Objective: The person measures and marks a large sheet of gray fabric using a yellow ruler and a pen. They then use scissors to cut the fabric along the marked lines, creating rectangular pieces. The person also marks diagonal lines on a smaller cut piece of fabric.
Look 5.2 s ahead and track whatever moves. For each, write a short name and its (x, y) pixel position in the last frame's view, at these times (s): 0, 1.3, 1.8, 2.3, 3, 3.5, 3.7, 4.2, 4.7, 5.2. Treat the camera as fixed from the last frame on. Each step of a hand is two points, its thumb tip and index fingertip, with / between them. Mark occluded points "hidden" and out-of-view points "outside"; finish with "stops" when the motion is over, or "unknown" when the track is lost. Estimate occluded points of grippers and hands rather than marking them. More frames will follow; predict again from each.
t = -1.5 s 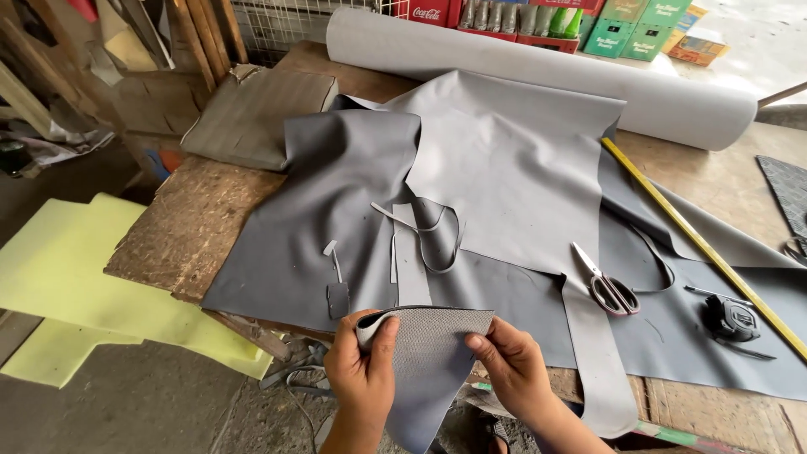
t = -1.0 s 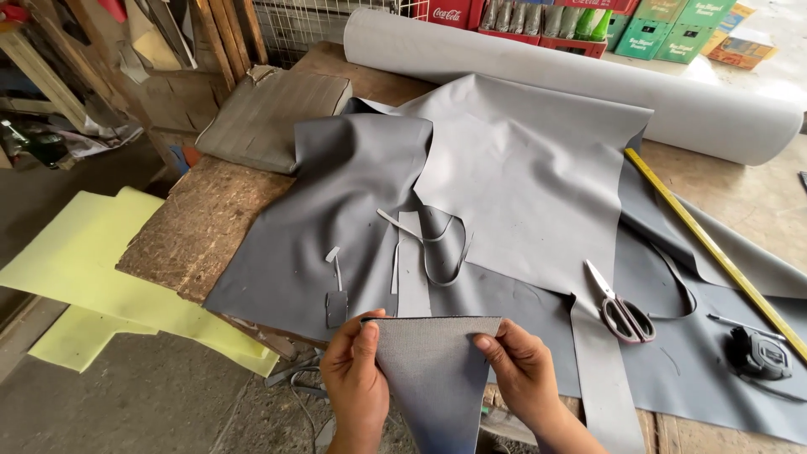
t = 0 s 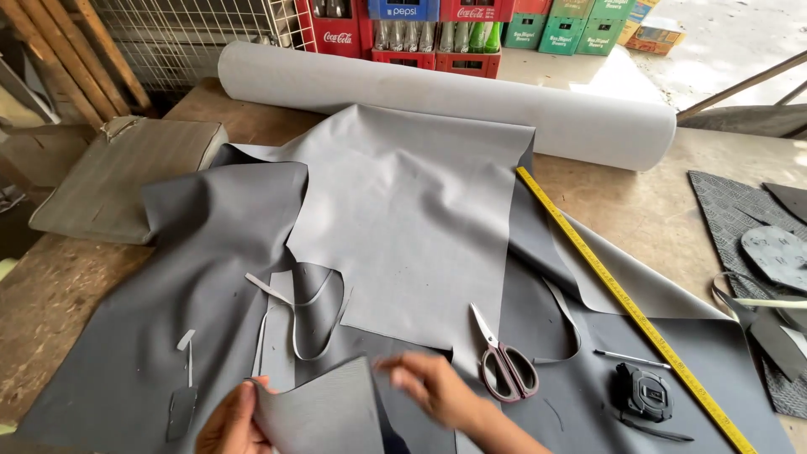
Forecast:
small rectangular gray fabric piece: (325, 414) (337, 389) (362, 412) (362, 421) (352, 370) (382, 319) (358, 273) (411, 368) (380, 361) (361, 377)
scissors with maroon handles: (499, 357) (467, 361) (425, 398) (427, 413) (294, 335) outside (503, 416) outside stops
left hand: (247, 389)/(264, 382) (366, 351)/(371, 353) (393, 372)/(400, 371) (391, 373)/(394, 375) (307, 366)/(355, 372) (340, 257)/(345, 237) (344, 264)/(352, 237) (367, 332)/(406, 289) (362, 341)/(350, 298) (337, 334)/(330, 314)
right hand: (402, 379)/(392, 366) (469, 381)/(470, 356) (435, 422)/(446, 393) (429, 418)/(446, 393) (374, 342)/(379, 300) (458, 449)/(452, 430) (505, 418)/(518, 409) (471, 363)/(465, 335) (418, 332)/(424, 342) (429, 332)/(440, 329)

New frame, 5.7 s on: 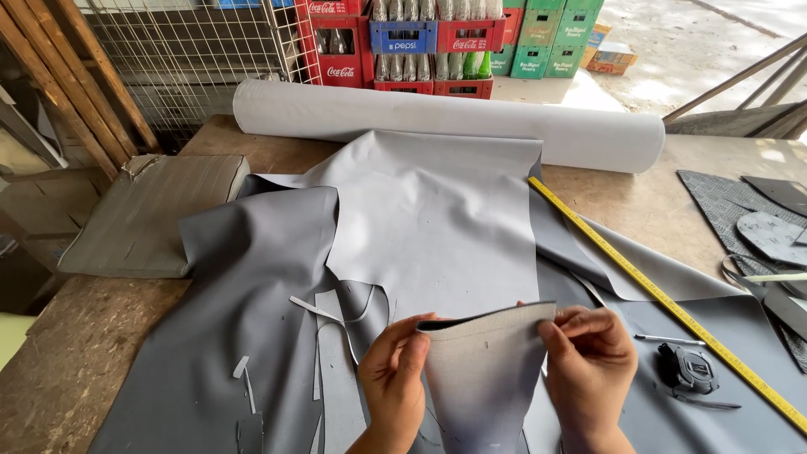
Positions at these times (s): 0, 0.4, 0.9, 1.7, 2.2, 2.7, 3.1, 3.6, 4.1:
small rectangular gray fabric piece: (485, 376) (413, 410) (410, 420) (383, 429) (250, 353) (331, 249) (393, 202) (482, 306) (498, 339)
scissors with maroon handles: (587, 409) (587, 409) (556, 411) (430, 386) (540, 382) outside outside (802, 436) (784, 392)
long yellow ruler: (668, 304) (668, 304) (668, 304) (668, 304) (668, 304) (668, 304) (668, 304) (668, 304) (652, 297)
left hand: (420, 335)/(428, 319) (388, 331)/(398, 334) (423, 351)/(423, 353) (391, 356)/(396, 355) (165, 327)/(171, 325) (265, 200)/(263, 205) (400, 242)/(383, 243) (449, 390)/(445, 359) (476, 432)/(467, 438)
right hand: (545, 331)/(566, 340) (512, 395)/(510, 384) (555, 437)/(563, 428) (454, 410)/(470, 379) (534, 386)/(558, 381) outside outside (790, 437)/outside (685, 362)/(671, 347)

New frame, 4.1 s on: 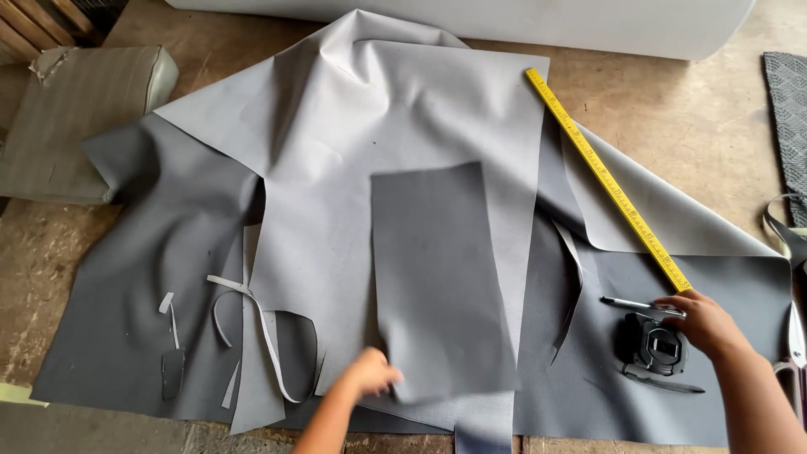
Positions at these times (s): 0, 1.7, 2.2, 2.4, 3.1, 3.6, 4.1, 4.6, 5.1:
small rectangular gray fabric piece: (439, 284) (424, 306) stops
long yellow ruler: (649, 240) hidden (428, 362) (429, 367) (431, 362) (414, 323) (414, 308) (423, 339) (422, 358)
pen with black cap: (643, 308) hidden outside outside outside (397, 212) (386, 196) (439, 391) (437, 412)
left hand: (399, 375)/(390, 380) (373, 286)/(363, 273) (405, 281)/(392, 236) (403, 282)/(391, 238) (405, 286)/(389, 238) (405, 289)/(392, 239) (404, 289)/(399, 241) (406, 286)/(396, 240) (392, 288)/(380, 254)

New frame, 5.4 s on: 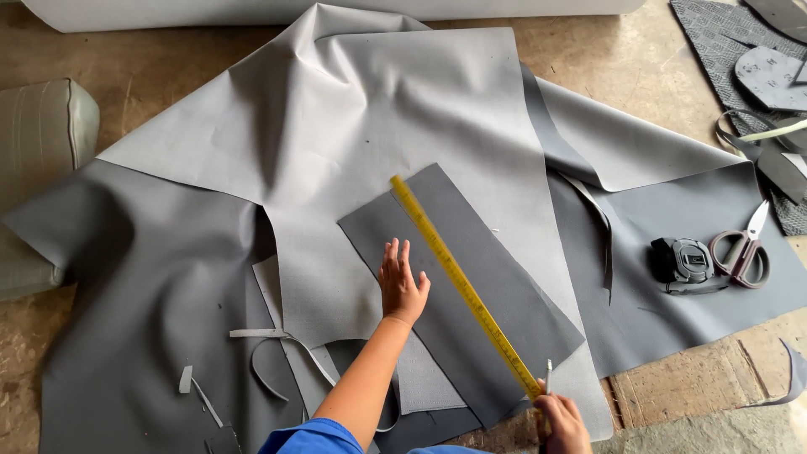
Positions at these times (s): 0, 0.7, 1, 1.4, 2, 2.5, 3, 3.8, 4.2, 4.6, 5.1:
long yellow ruler: (502, 347) (487, 334) (485, 335) (487, 333) (476, 315) (466, 295) (465, 294) (470, 302) (471, 303) (474, 309) (478, 313)
pen with black cap: (547, 382) (556, 383) (549, 385) (553, 383) (548, 338) (439, 197) (435, 204) (461, 233) (474, 234) (482, 260) (508, 263)
left hand: (420, 272)/(406, 243) (430, 247)/(419, 220) (431, 250)/(412, 217) (427, 246)/(409, 219) (428, 248)/(410, 222) (429, 247)/(410, 224) (429, 245)/(409, 222) (418, 239)/(410, 225) stops
right hand: (538, 408)/(534, 402) (538, 400)/(541, 397) (524, 403)/(537, 399) (528, 400)/(541, 400) (552, 356)/(542, 344) (422, 199)/(421, 202) (420, 208)/(421, 208) (445, 240)/(443, 239) (457, 243)/(455, 242) (466, 268)/(464, 267) (487, 271)/(484, 272)

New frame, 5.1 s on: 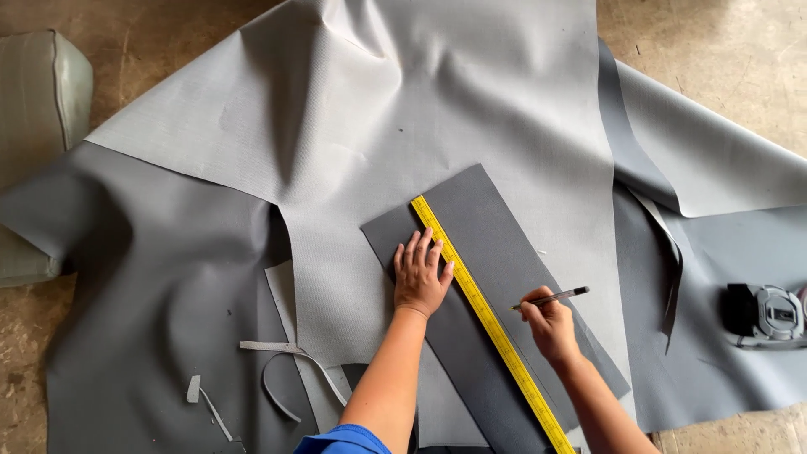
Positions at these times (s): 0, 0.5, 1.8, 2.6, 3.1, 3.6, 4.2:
long yellow ruler: (511, 356) (516, 364) (528, 381) (586, 359) (580, 348) (572, 325) (562, 308)
pen with black cap: (551, 298) (557, 342) (590, 409) (651, 425) (640, 409) (618, 283) (534, 179)
left hand: (451, 261)/(440, 242) (453, 262)/(441, 242) (454, 262)/(443, 243) (517, 248)/(501, 214) (514, 243)/(502, 209) stops
right hand: (524, 303)/(521, 303) (533, 346)/(532, 350) (564, 400)/(561, 396) (616, 422)/(630, 425) (607, 408)/(619, 408) (594, 260)/(591, 253) (510, 184)/(509, 189)

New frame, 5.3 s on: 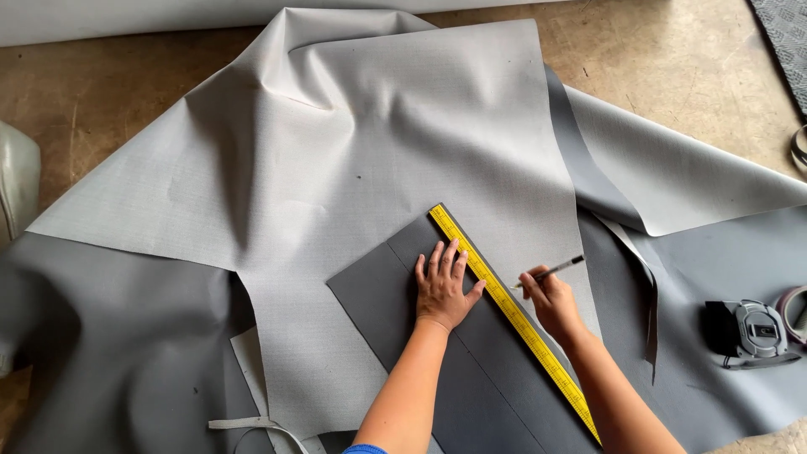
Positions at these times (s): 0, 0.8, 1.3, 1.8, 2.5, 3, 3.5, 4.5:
small rectangular gray fabric piece: (460, 347) (460, 347) (460, 347) (460, 347) (465, 337) (489, 375) stops
long yellow ruler: (549, 359) (559, 375) (564, 378) (592, 417) (595, 434) outside outside outside
pen with black cap: (550, 271) (587, 313) (592, 337) (618, 425) outside outside outside outside
left hand: (485, 281)/(465, 253) (485, 281)/(465, 252) (484, 280)/(466, 252) (481, 282)/(465, 256) outside outside/(492, 445) (399, 323)/(396, 301) (333, 322)/(326, 305)
right hand: (523, 274)/(522, 282) (558, 311)/(554, 315) (565, 339)/(565, 345) (610, 405)/(604, 393) outside outside outside outside

